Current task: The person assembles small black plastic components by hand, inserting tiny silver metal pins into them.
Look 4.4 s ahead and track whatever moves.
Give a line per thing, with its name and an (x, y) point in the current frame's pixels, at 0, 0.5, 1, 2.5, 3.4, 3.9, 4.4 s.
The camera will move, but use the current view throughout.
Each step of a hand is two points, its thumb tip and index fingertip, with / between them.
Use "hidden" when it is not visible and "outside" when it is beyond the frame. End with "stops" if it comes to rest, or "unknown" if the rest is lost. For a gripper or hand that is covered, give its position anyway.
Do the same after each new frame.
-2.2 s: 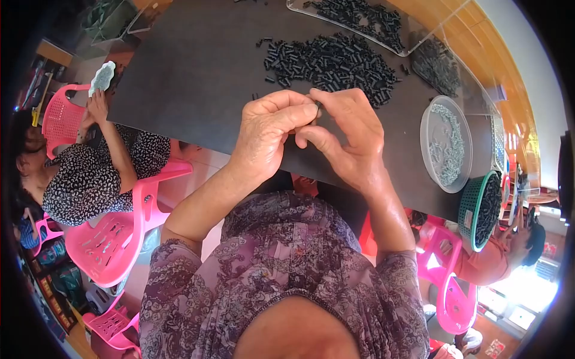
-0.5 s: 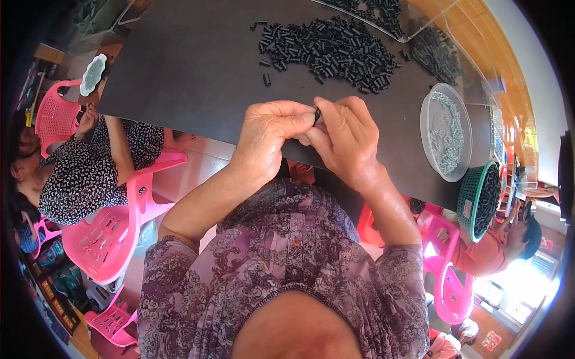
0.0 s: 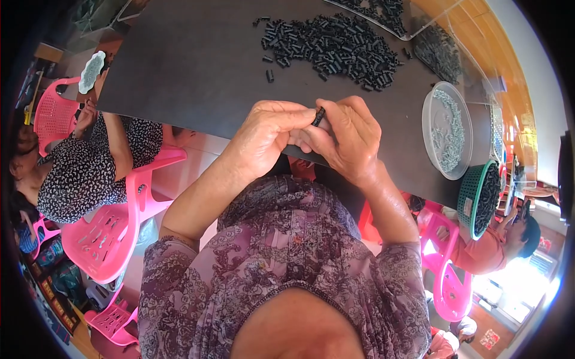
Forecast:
black plastic two-piece component: (318, 117) (316, 118) (321, 116) (323, 106) (322, 112) (431, 61) (474, 46)
left hand: (307, 111)/(320, 118) (304, 114)/(315, 117) (305, 108)/(321, 117) (310, 101)/(323, 111) (316, 109)/(322, 112) (274, 78)/(275, 68) (271, 72)/(283, 65)
right hand: (309, 127)/(323, 102) (305, 127)/(319, 100) (312, 122)/(326, 100) (318, 116)/(329, 86) (325, 121)/(333, 114) (454, 60)/(463, 49) (482, 46)/(485, 44)

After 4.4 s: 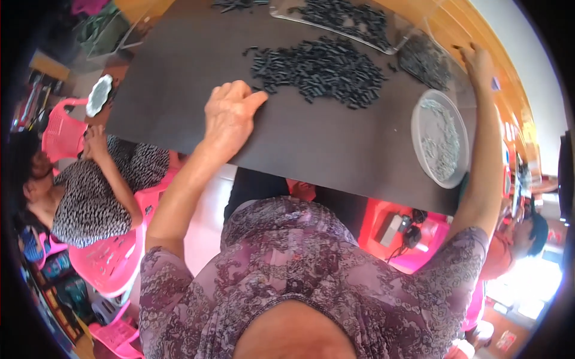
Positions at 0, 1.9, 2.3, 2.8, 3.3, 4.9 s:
small black plastic tube: hidden (317, 149) (326, 145) (333, 121) (309, 107) (281, 79)
tiny silver metal pin: hidden hidden (417, 127) (355, 121) (317, 109) (315, 103)
left hand: (252, 105)/(262, 97) (326, 153)/(326, 146) (331, 149)/(333, 140) (336, 128)/(337, 119) (310, 112)/(308, 103) (282, 85)/(279, 77)
right hand: (465, 46)/(468, 43) (422, 129)/(424, 131) (419, 129)/(420, 125) (361, 122)/(362, 117) (316, 120)/(319, 113) (321, 107)/(325, 101)

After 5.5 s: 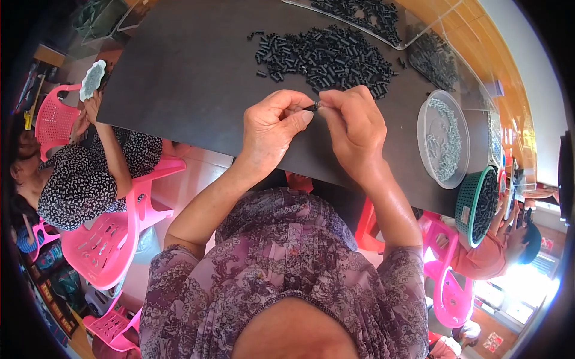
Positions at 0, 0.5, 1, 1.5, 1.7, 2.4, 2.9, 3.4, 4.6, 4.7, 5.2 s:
small black plastic tube: (310, 108) (311, 113) (268, 114) (249, 121) (257, 122) (314, 123) (322, 125) (327, 130) (323, 127) (324, 129) (326, 135)
small black plastic insert: (261, 74) (261, 74) (261, 74) (279, 86) (287, 91) (318, 115) (326, 117) (334, 122) (326, 124) (327, 124) (329, 129)
left hand: (309, 115)/(309, 104) (308, 117)/(310, 107) (270, 119)/(268, 109) (249, 127)/(247, 115) (257, 128)/(256, 116) (309, 128)/(313, 120) (319, 129)/(320, 121) (326, 136)/(325, 126) (322, 131)/(324, 124) (322, 130)/(324, 127) (325, 127)/(328, 127)
right hand: (329, 108)/(328, 96) (327, 115)/(327, 100) (287, 83)/(285, 73) (253, 89)/(256, 84) (265, 87)/(260, 82) (323, 119)/(322, 105) (333, 123)/(337, 112) (342, 128)/(343, 114) (333, 133)/(330, 116) (330, 135)/(329, 118) (323, 142)/(332, 115)

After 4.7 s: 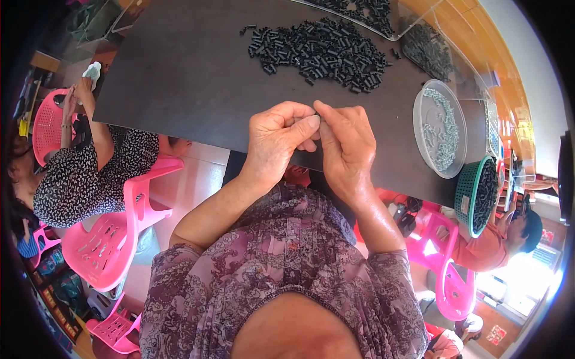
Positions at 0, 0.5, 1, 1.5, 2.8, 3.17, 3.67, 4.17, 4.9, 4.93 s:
small black plastic tube: (317, 117) (319, 123) (322, 129) (317, 130) hidden hidden hidden hidden hidden hidden
small black plastic tube: (394, 54) (394, 54) (394, 54) (394, 54) hidden hidden (374, 55) (334, 87) (327, 97) (326, 98)
left hand: (315, 118)/(318, 115) (318, 115)/(322, 115) (314, 121)/(323, 132) (311, 121)/(319, 133) (340, 114)/(345, 115) (339, 114)/(347, 114) (338, 114)/(346, 114) (326, 96)/(327, 82) (317, 103)/(320, 97) (317, 103)/(320, 97)
right hand: (324, 123)/(322, 106) (317, 131)/(325, 103) (323, 131)/(328, 110) (319, 135)/(326, 125) (395, 56)/(398, 49) (397, 60)/(398, 58) (374, 64)/(376, 54) (340, 97)/(345, 71) (335, 103)/(340, 83) (336, 103)/(339, 83)

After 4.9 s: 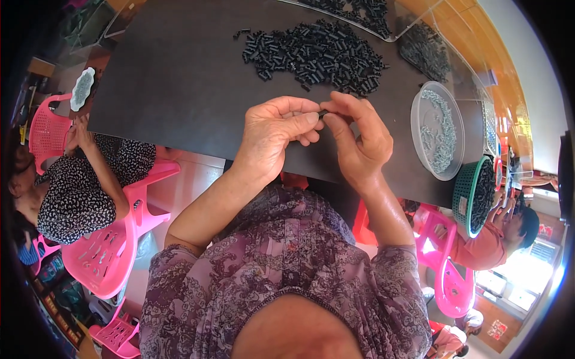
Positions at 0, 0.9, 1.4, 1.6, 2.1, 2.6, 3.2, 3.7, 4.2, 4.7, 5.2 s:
small black plastic tube: (323, 113) (301, 120) (324, 134) (323, 133) (331, 132) (340, 132) (332, 136) (323, 129) stops
left hand: (312, 115)/(316, 108) (304, 125)/(306, 117) (330, 137)/(331, 131) (332, 137)/(334, 130) (340, 137)/(341, 131) (345, 139)/(349, 128) (335, 144)/(339, 132) (326, 133)/(329, 123) (325, 132)/(327, 122) (327, 134)/(329, 124) (330, 132)/(331, 122)
right hand: (332, 114)/(336, 95) (328, 122)/(331, 112) (426, 147)/(429, 144) (424, 121)/(424, 114) (419, 110)/(419, 108) (366, 140)/(369, 134) (347, 137)/(351, 141) (368, 112)/(371, 109) (390, 92)/(390, 88) (377, 95)/(379, 89) (377, 107)/(379, 100)

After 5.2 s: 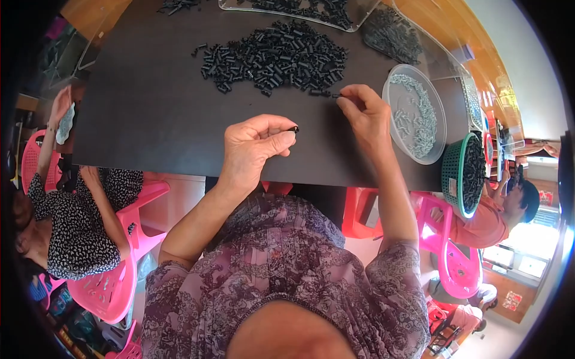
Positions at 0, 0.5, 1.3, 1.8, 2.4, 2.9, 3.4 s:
small black plastic tube: (293, 130) (298, 126) (294, 132) (293, 134) (291, 136) (291, 145) (289, 147)
small black plastic insert: (335, 95) (307, 122) (297, 129) (295, 121) (293, 128) (293, 136) (291, 141)
left hand: (293, 135)/(294, 125) (294, 130)/(296, 123) (291, 134)/(293, 129) (288, 124)/(291, 125) (283, 134)/(294, 139) (280, 136)/(294, 142) (279, 139)/(290, 143)
right hand: (343, 102)/(345, 94) (314, 127)/(314, 116) (309, 131)/(306, 126) (294, 143)/(300, 115) (293, 143)/(296, 117) (297, 145)/(295, 127) (292, 146)/(295, 130)

